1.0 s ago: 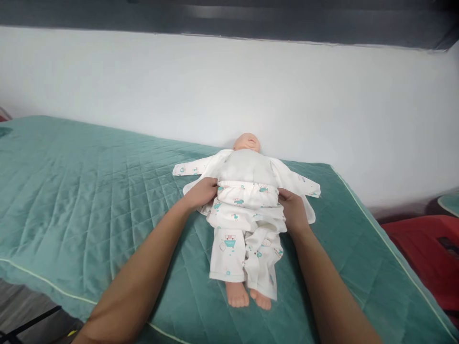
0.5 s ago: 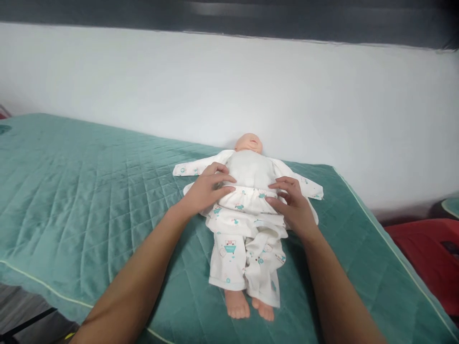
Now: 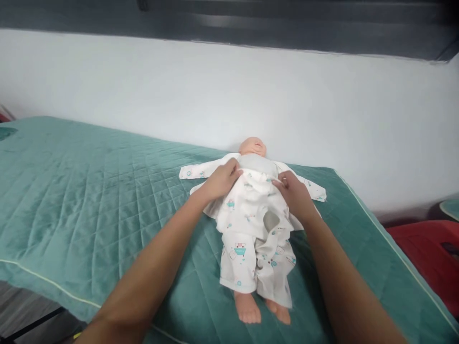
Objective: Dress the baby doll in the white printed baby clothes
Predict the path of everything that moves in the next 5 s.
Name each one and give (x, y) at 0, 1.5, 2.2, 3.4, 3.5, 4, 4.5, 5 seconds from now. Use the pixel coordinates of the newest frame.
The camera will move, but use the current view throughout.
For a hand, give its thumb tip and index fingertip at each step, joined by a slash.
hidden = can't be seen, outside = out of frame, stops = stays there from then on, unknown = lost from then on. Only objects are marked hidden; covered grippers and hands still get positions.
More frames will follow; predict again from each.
left hand: (242, 174)/(237, 177) (230, 188)/(241, 181) (237, 186)/(244, 177) unknown
right hand: (274, 185)/(279, 187) (272, 191)/(270, 184) (270, 191)/(272, 185) (268, 188)/(270, 189) (269, 187)/(270, 188) (270, 187)/(270, 189) (272, 192)/(272, 190) (271, 179)/(271, 177)

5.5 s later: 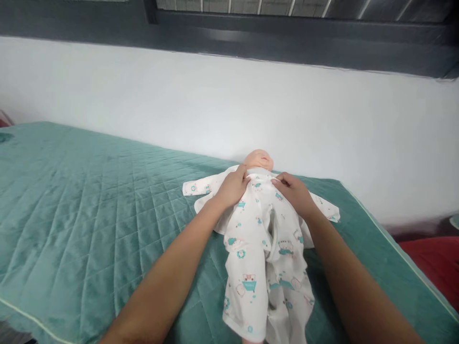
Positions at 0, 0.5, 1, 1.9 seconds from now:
white printed baby pants: (266, 248) (265, 241) (265, 241) (261, 238)
left hand: (248, 178)/(246, 180) (247, 176)/(248, 176) (240, 169)/(238, 170) (237, 188)/(240, 179)
right hand: (273, 182)/(277, 188) (273, 178)/(275, 181) (275, 174)/(279, 180) (289, 194)/(282, 189)

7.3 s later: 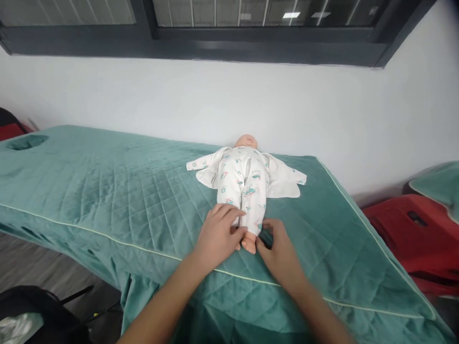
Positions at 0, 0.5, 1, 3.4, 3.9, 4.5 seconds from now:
left hand: (243, 229)/(245, 218) (245, 227)/(251, 222) (207, 266)/(217, 258) (165, 342)/(173, 325) (223, 230)/(223, 223) (212, 237)/(216, 236)
right hand: (259, 238)/(260, 225) (265, 236)/(259, 238) (268, 251)/(263, 248) (239, 232)/(233, 235) (238, 232)/(235, 233) (239, 237)/(237, 242)

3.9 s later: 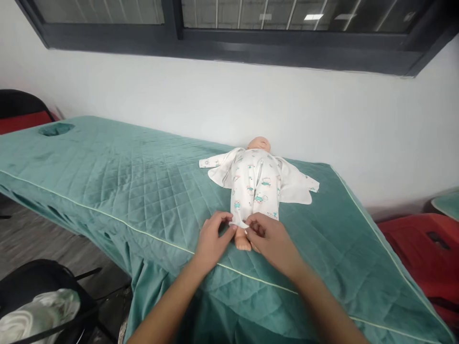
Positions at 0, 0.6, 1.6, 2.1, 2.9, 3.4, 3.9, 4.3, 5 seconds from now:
white printed baby pants: (255, 190) (257, 195) (254, 196) (250, 199) stops
left hand: (234, 226)/(234, 220) (223, 232)/(227, 232) (240, 194)/(242, 188) (237, 189)/(236, 189) (212, 177)/(208, 178) (210, 176)/(209, 179) (211, 176)/(210, 181) (210, 176)/(209, 181) (254, 153)/(252, 164)
right hand: (250, 230)/(247, 230) (251, 234)/(248, 239) (272, 201)/(266, 197) (279, 211)/(272, 211) (301, 193)/(305, 199) (285, 200)/(280, 191) (286, 187)/(284, 184) (266, 154)/(263, 157) (264, 151)/(259, 152)

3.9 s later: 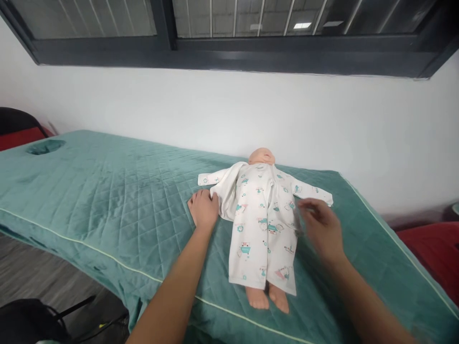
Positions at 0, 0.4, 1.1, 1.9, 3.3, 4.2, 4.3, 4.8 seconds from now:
left hand: (213, 194)/(213, 199) (213, 194)/(212, 200) (264, 173)/(262, 185) (265, 159)/(265, 162) (259, 166)/(263, 170) (268, 174)/(269, 178) (267, 174)/(268, 177) (268, 176)/(264, 176)
right hand: (302, 209)/(299, 204) (274, 168)/(270, 171) (271, 165)/(265, 165) (268, 161)/(266, 159) (267, 168)/(267, 172) (272, 174)/(271, 177) (271, 175)/(269, 177) (269, 179)/(267, 178)

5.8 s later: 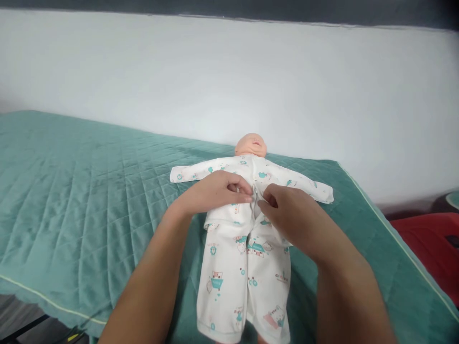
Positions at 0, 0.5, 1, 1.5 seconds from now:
left hand: (252, 196)/(252, 199) (245, 200)/(244, 209) (257, 200)/(252, 199) (246, 201)/(250, 203)
right hand: (265, 203)/(280, 211) (253, 191)/(265, 209) (257, 185)/(257, 201) (256, 184)/(255, 198)

